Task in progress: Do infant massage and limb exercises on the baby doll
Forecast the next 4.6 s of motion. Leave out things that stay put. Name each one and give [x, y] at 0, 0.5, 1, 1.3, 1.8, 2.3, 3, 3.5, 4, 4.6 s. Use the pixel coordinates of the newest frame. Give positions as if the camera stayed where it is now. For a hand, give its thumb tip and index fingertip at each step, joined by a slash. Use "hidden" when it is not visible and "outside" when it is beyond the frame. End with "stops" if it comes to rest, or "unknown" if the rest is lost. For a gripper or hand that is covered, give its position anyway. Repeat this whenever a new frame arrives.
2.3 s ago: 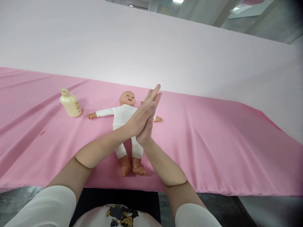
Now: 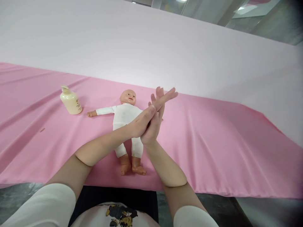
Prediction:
left hand: [155, 106]/[179, 93] [144, 111]/[155, 97] [140, 110]/[145, 103] [137, 113]/[139, 103] [135, 114]/[136, 106] [130, 109]/[134, 107] [127, 119]/[128, 110] [126, 119]/[127, 108] [120, 111]/[120, 107] [121, 113]/[119, 107]
right hand: [156, 110]/[166, 85] [144, 102]/[150, 89] [134, 106]/[139, 98] [134, 108]/[134, 102] [135, 112]/[133, 108] [124, 129]/[129, 120] [124, 120]/[133, 113] [122, 115]/[127, 107] [115, 126]/[119, 115] [124, 116]/[133, 110]

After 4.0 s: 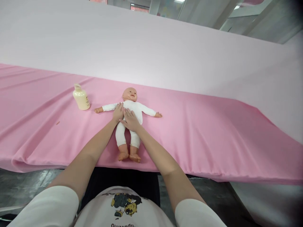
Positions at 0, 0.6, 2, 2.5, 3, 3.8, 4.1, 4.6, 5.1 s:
left hand: [124, 107]/[124, 103] [125, 109]/[123, 103] [128, 114]/[129, 107] [130, 114]/[133, 108] [116, 107]/[114, 103] [122, 110]/[120, 112] [121, 110]/[119, 111] [118, 107]/[108, 105] [118, 102]/[113, 101]
right hand: [120, 119]/[124, 110] [128, 111]/[136, 106] [132, 113]/[137, 107] [132, 112]/[135, 105] [147, 111]/[150, 108] [139, 113]/[140, 113] [142, 112]/[142, 113] [147, 110]/[155, 109] [148, 107]/[158, 102]

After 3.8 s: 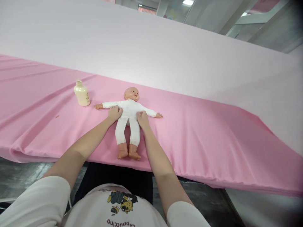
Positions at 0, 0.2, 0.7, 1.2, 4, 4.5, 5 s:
left hand: [121, 109]/[120, 110] [120, 108]/[119, 110] [117, 105]/[108, 103] [118, 100]/[113, 99] [115, 95]/[108, 87] [124, 102]/[128, 98] [125, 104]/[124, 97]
right hand: [138, 112]/[139, 113] [141, 112]/[141, 113] [146, 110]/[154, 109] [148, 107]/[158, 103] [150, 106]/[162, 100] [143, 111]/[141, 102] [143, 109]/[147, 100]

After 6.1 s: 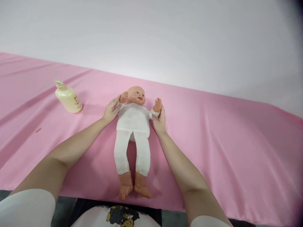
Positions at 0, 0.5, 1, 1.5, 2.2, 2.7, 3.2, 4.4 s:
left hand: [122, 105]/[121, 95] [124, 108]/[126, 100] [117, 102]/[105, 93] [123, 107]/[118, 92] [122, 111]/[129, 103] [114, 102]/[109, 96] [109, 98]/[101, 90] [99, 97]/[93, 93]
right hand: [153, 114]/[159, 102] [150, 117]/[151, 107] [158, 111]/[171, 106] [155, 112]/[166, 102] [149, 118]/[144, 111] unknown

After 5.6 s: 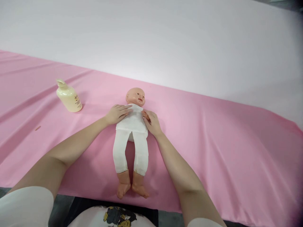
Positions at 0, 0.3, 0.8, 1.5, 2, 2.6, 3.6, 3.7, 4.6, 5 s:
left hand: [127, 114]/[132, 111] [122, 108]/[126, 100] unknown
right hand: [144, 117]/[142, 110] [155, 112]/[159, 104] [161, 111]/[165, 107] [146, 118]/[148, 106] [151, 113]/[157, 104] [150, 112]/[150, 106] [148, 117]/[149, 114] [148, 117]/[149, 114] [151, 113]/[152, 108] [151, 118]/[153, 114]

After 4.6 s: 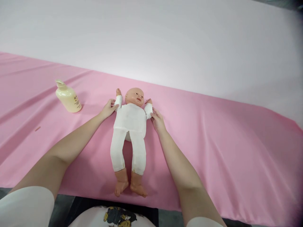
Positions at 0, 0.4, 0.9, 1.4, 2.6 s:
left hand: [119, 105]/[116, 102] [116, 113]/[118, 107] [118, 104]/[115, 100] [118, 105]/[119, 102] [117, 111]/[117, 102]
right hand: [150, 113]/[151, 107] [150, 117]/[152, 114] [151, 111]/[150, 114] unknown

